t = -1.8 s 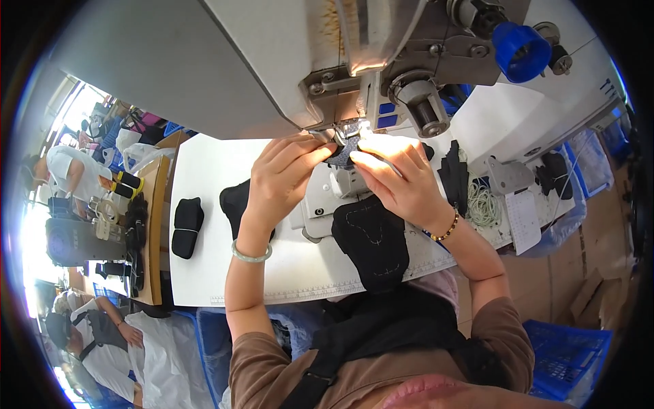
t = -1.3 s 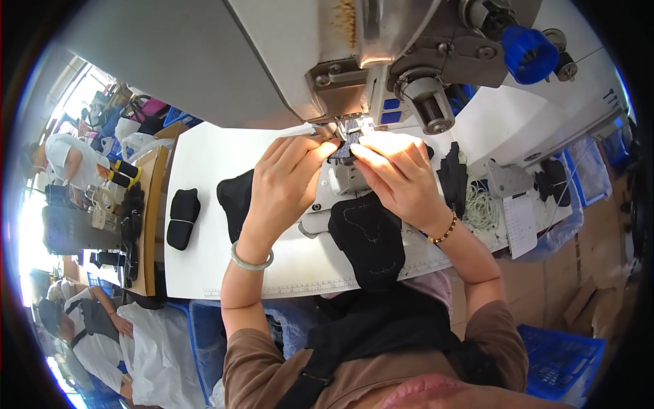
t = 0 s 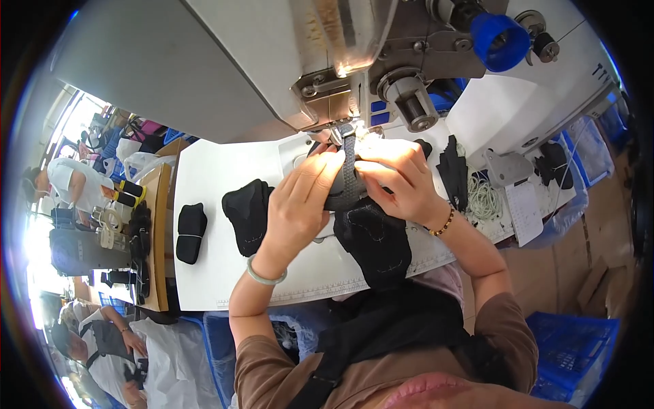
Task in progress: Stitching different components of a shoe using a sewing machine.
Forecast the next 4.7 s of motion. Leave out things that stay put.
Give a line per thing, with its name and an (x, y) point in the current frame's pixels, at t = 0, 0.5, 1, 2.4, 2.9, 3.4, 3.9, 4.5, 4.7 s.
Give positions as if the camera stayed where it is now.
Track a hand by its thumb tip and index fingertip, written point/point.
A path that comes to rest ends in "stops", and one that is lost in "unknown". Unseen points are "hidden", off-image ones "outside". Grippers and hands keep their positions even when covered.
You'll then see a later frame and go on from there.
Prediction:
black mesh shoe tongue with patch: (347, 179) (351, 173) (347, 163) (323, 162) (328, 172) (328, 175) (353, 174) (356, 171) (349, 170)
left hand: (322, 193)/(339, 161) (334, 192)/(345, 167) (331, 179)/(341, 160) (306, 140)/(319, 136) (318, 161)/(323, 142) (315, 161)/(319, 149) (343, 175)/(343, 162) (347, 162)/(343, 153) (335, 154)/(332, 144)
right hand: (370, 176)/(364, 168) (375, 187)/(372, 180) (375, 185)/(369, 176) (360, 169)/(352, 154) (356, 186)/(342, 170) (363, 182)/(347, 170) (385, 177)/(368, 163) (389, 170)/(369, 152) (388, 169)/(366, 156)

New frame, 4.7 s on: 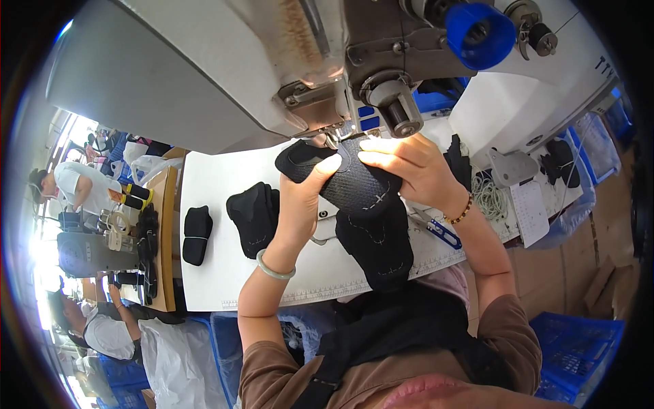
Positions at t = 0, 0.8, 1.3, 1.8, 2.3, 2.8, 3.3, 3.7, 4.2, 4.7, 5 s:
black mesh shoe tongue with patch: (345, 174) (340, 171) (246, 184) (254, 217) stops
black mesh shoe tongue: (375, 244) (375, 244) (375, 244) (375, 244) (372, 240) (376, 227) (365, 198) (363, 194) (359, 198) (352, 210) (348, 215)
black three-lobed patch: (421, 151) (421, 151) (411, 153) (406, 180) (373, 224) (378, 220) (367, 183) (367, 180) (362, 182) (351, 188) (343, 188)
left hand: (333, 158)/(330, 147) (304, 146)/(315, 139) (227, 179)/(225, 174) (253, 210)/(239, 208) (353, 220)/(343, 202) (357, 213)/(363, 214) (359, 189)/(362, 180) (361, 187)/(364, 179) (357, 188)/(359, 180) (343, 186)/(344, 176) (332, 185)/(337, 175)
right hand: (387, 172)/(364, 159) (407, 134)/(405, 129) (414, 161)/(424, 153) (415, 188)/(419, 182) (384, 246)/(385, 223) (384, 239)/(386, 216) (371, 206)/(377, 196) (374, 201)/(378, 193) (371, 202)/(373, 196) (390, 189)/(397, 178) (388, 200)/(365, 206)

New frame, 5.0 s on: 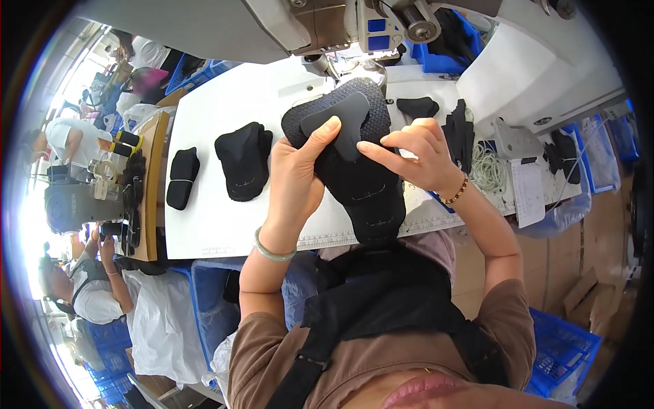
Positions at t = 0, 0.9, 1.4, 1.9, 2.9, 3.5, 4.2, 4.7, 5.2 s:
black mesh shoe tongue: (347, 140) (339, 123) (346, 118) (347, 121) (350, 119) (336, 112) (338, 102) stops
black three-lobed patch: (342, 121) (327, 94) (333, 94) (336, 94) (339, 96) (324, 89) (319, 88) (301, 96) (305, 110)
left hand: (329, 123)/(335, 114) (307, 83)/(318, 79) (309, 85)/(318, 79) (318, 88)/(325, 82) (324, 88)/(329, 88) (315, 74)/(324, 73) (311, 77)/(325, 75) (316, 84)/(330, 91) (316, 98)/(322, 94)
right hand: (387, 149)/(362, 149) (362, 117)/(343, 97) (369, 118)/(350, 95) (376, 113)/(357, 98) (387, 123)/(353, 105) (382, 119)/(349, 95) (381, 119)/(368, 99) (403, 96)/(392, 77) (397, 82)/(389, 67)

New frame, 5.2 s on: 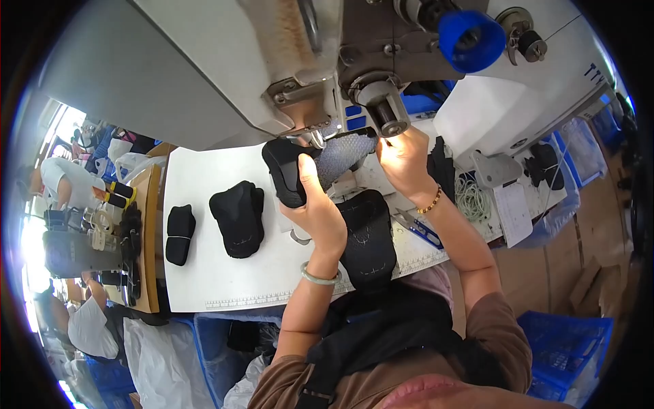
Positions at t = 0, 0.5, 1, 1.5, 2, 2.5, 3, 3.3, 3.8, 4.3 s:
black mesh shoe tongue: (322, 162) (318, 164) (319, 168) (325, 166) (327, 163) (333, 164) (335, 161) (333, 162) (321, 161) (319, 156)
black three-lobed patch: (292, 172) (296, 166) (310, 175) (323, 171) (329, 167) (338, 173) (341, 171) (335, 163) (318, 157) (315, 154)
left hand: (301, 161)/(307, 155) (288, 148)/(299, 145) (297, 161)/(302, 153) (300, 175)/(315, 174) (319, 191)/(302, 158) (321, 183)/(327, 168) (322, 181)/(330, 168) (313, 173)/(324, 160) (303, 160)/(311, 147) (297, 160)/(304, 147)
right hand: (376, 134)/(367, 122) (373, 129)/(374, 100) (374, 153)/(384, 137) (366, 174)/(365, 156) (361, 170)/(356, 166) (365, 172)/(359, 168) (370, 176)/(363, 171) (366, 178)/(356, 170) (346, 180)/(331, 171) (343, 177)/(332, 162)

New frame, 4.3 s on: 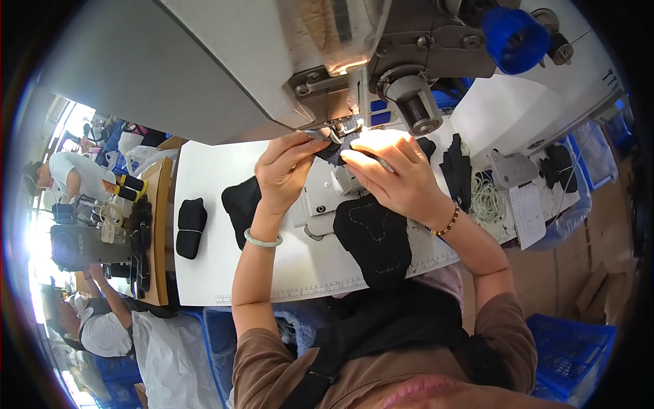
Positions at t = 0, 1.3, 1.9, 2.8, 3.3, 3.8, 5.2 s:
black mesh shoe tongue: (335, 151) (332, 165) (344, 171) (339, 162) (334, 154) (320, 152) (328, 181)
black three-lobed patch: (331, 149) (321, 165) (345, 175) (338, 156) (331, 150) (317, 142) (319, 168)
left hand: (312, 155)/(320, 142) (324, 172)/(324, 150) (322, 195)/(338, 159) (324, 166)/(329, 144) (320, 163)/(321, 139) (302, 120)/(316, 119) (318, 165)/(322, 149)
right hand: (359, 173)/(350, 157) (360, 159)/(359, 140) (364, 198)/(361, 192) (367, 178)/(357, 169) (361, 170)/(352, 153) (358, 163)/(353, 147) (365, 186)/(348, 172)

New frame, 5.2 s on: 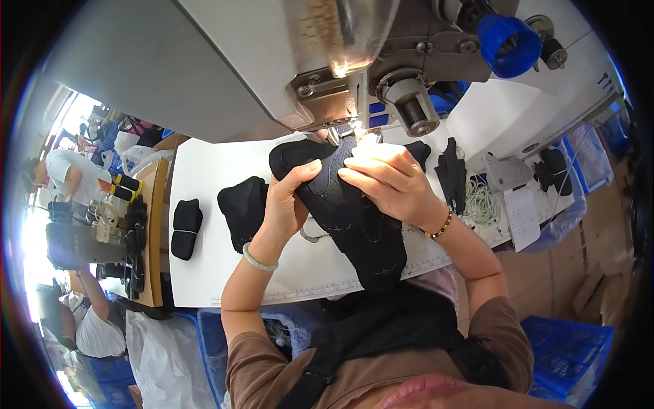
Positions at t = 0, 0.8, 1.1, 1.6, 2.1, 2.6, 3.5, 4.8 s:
black mesh shoe tongue: (325, 182) (357, 177) (354, 173) (341, 172) (340, 170) (275, 157) (245, 215) (245, 215)
black three-lobed patch: (317, 169) (328, 166) (323, 164) (321, 148) (323, 145) (261, 147) (240, 201) (240, 201)
black mesh shoe tongue: (372, 243) (372, 243) (372, 243) (372, 243) (372, 243) (372, 243) (366, 231) (339, 189)
black three-lobed patch: (420, 151) (420, 151) (420, 151) (420, 151) (420, 151) (403, 153) (366, 223) (350, 182)
left hand: (315, 166)/(319, 150) (348, 169)/(348, 160) (346, 166)/(344, 157) (320, 148)/(323, 139) (309, 145)/(317, 141) (250, 142)/(248, 140) (352, 217)/(341, 199) (345, 189)/(349, 177)
right hand: (362, 188)/(345, 174) (381, 169)/(372, 148) (379, 170)/(368, 149) (379, 169)/(360, 160) (419, 124)/(418, 116) (406, 167)/(415, 156) (374, 240)/(378, 232) (361, 195)/(375, 186)

